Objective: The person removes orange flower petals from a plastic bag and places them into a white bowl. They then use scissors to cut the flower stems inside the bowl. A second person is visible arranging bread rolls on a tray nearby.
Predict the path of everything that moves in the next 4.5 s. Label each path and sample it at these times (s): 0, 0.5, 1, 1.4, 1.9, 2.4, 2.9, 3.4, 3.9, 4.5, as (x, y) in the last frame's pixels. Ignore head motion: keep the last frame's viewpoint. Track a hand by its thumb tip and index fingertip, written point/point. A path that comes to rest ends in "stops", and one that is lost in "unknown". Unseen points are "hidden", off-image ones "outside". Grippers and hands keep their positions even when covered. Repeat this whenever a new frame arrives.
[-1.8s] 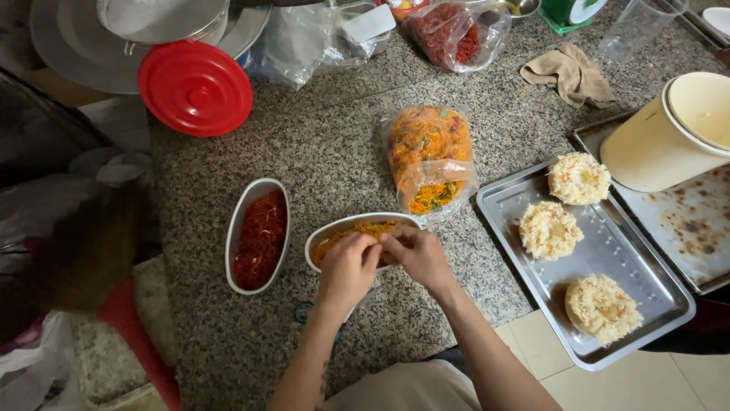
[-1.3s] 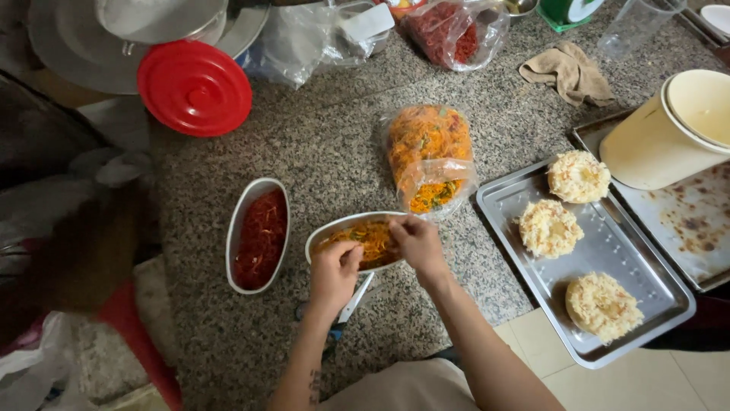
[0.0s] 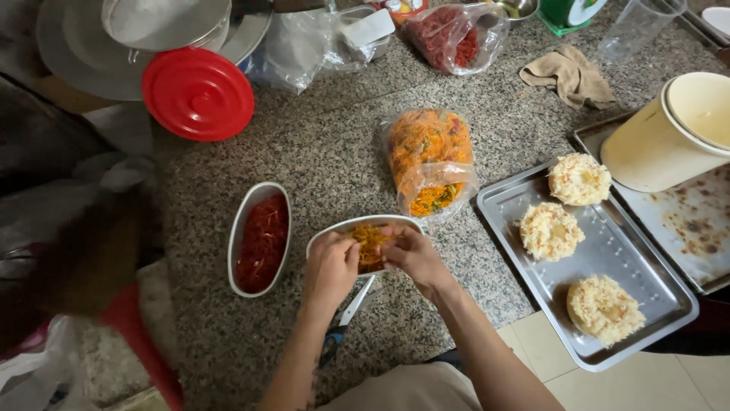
small clump of orange shredded petals: (433, 200) (433, 200) (433, 200) (432, 202) (435, 201) (433, 199) (371, 240) (369, 236) hidden hidden
left hand: (356, 243)/(355, 245) (369, 246)/(372, 239) (347, 254)/(344, 246) (345, 249)/(345, 239) (349, 245)/(348, 239) (362, 242)/(361, 234) (358, 245)/(362, 233) (361, 242)/(363, 231) (365, 240)/(371, 234) (363, 243)/(361, 250)
right hand: (380, 247)/(381, 230) (377, 244)/(380, 236) (430, 210)/(431, 206) (409, 212)/(419, 215) (438, 198)/(447, 198) (438, 210)/(456, 215) (365, 231)/(377, 236) (364, 243)/(368, 245) (378, 244)/(376, 243) (379, 243)/(372, 258)

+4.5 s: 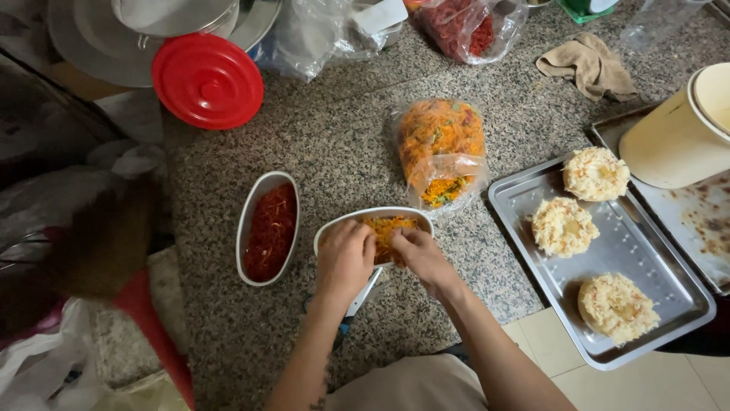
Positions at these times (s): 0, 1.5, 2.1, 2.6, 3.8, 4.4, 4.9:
left hand: (373, 234)/(371, 241) (380, 233)/(382, 236) (382, 238)/(382, 246) (368, 227)/(369, 238) (386, 236)/(385, 227) (365, 229)/(362, 220) (348, 220)/(356, 233)
right hand: (389, 235)/(382, 250) (379, 238)/(383, 238) (387, 230)/(387, 250) (383, 234)/(382, 244) (388, 227)/(384, 213) (397, 231)/(388, 216) (396, 230)/(392, 216)

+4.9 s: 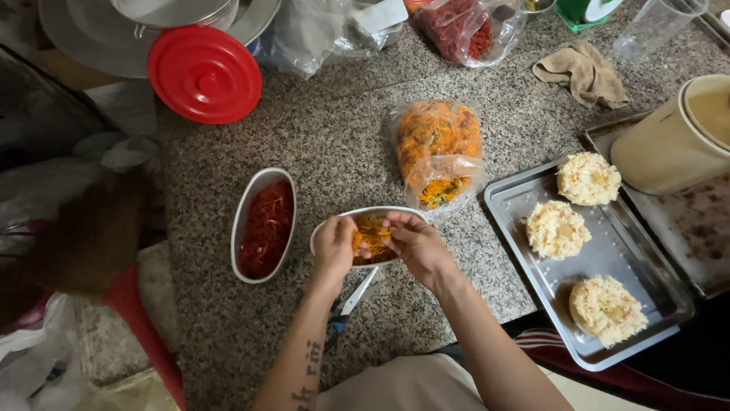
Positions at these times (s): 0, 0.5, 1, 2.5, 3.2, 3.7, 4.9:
left hand: (345, 220)/(352, 232) (385, 230)/(377, 234) (370, 237)/(368, 232) (367, 237)/(364, 246) (375, 227)/(378, 228) (371, 236)/(372, 233) (381, 243)/(383, 242)
right hand: (392, 230)/(389, 216) (380, 231)/(384, 219) (391, 230)/(389, 219) (391, 227)/(383, 221) (381, 227)/(378, 230) (383, 234)/(387, 242) (386, 236)/(383, 245)

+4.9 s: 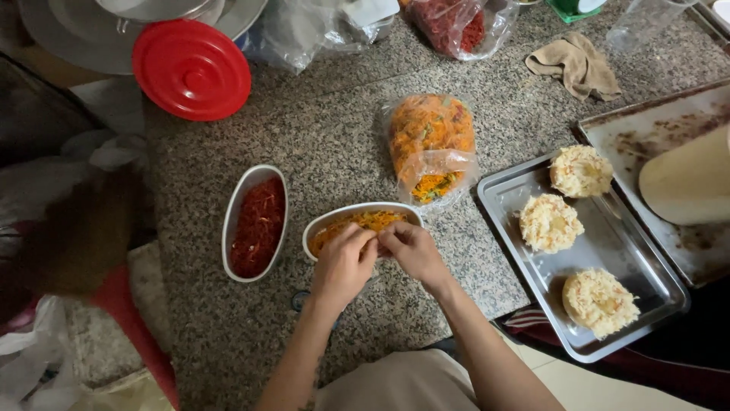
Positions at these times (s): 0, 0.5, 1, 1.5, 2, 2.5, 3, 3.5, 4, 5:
left hand: (374, 239)/(376, 238) (373, 236)/(374, 234) (353, 238)/(349, 249) (375, 236)/(375, 234) (372, 230)/(375, 234) (380, 237)/(381, 241) (376, 230)/(377, 230) (337, 228)/(345, 232) (323, 229)/(326, 211) (371, 234)/(368, 229)
right hand: (379, 232)/(376, 241) (380, 234)/(375, 242) (387, 231)/(383, 242) (377, 228)/(373, 239) (377, 227)/(369, 244) (380, 233)/(378, 245) (380, 236)/(378, 242) (382, 231)/(385, 237) (381, 224)/(374, 218) (377, 227)/(371, 217)

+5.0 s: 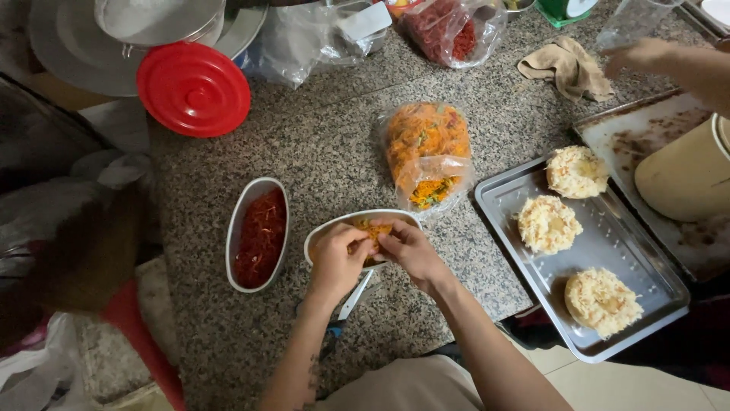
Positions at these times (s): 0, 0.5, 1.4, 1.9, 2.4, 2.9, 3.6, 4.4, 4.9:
left hand: (371, 243)/(368, 237) (363, 237)/(363, 236) (354, 238)/(353, 242) (378, 243)/(374, 237) (353, 232)/(354, 228) (349, 234)/(350, 229) (344, 234)/(346, 232) (372, 234)/(373, 226) (381, 237)/(374, 230)
right hand: (376, 235)/(370, 225) (375, 233)/(376, 230) (392, 230)/(386, 225) (379, 227)/(379, 228) (371, 238)/(375, 237) (377, 229)/(380, 241) (389, 233)/(395, 230) (387, 219)/(376, 221) (382, 219)/(375, 215)

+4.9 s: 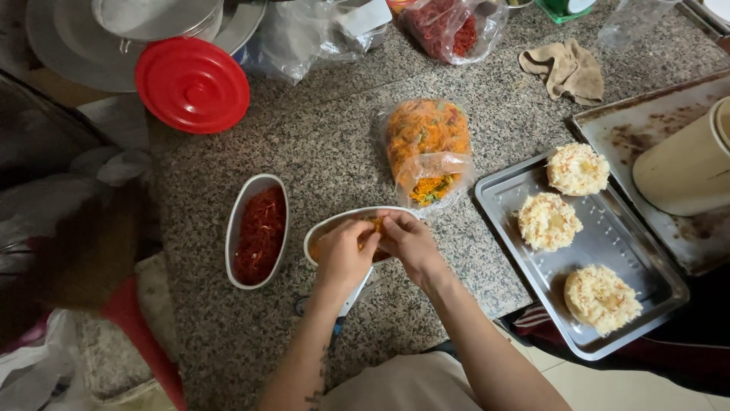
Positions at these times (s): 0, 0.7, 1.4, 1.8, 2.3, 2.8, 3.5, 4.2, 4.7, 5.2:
pile of orange shredded petals: (374, 229) (365, 237) (368, 239) (369, 236) (369, 239) (369, 237) (367, 235) (363, 240) (362, 240) (370, 230)
left hand: (381, 234)/(373, 227) (340, 230)/(343, 230) (345, 229)/(353, 225) (356, 241)/(359, 233) (356, 232)/(360, 235) (367, 234)/(365, 232) (364, 231)/(364, 232) (346, 223)/(348, 229) (337, 241)/(338, 240) (372, 234)/(370, 225)
right hand: (382, 216)/(374, 212) (386, 230)/(380, 225) (385, 219)/(379, 226) (381, 231)/(374, 221) (374, 231)/(368, 227) (370, 228)/(371, 231) (367, 233)/(372, 233) (373, 234)/(373, 235) (369, 229)/(378, 231) (375, 231)/(372, 217)

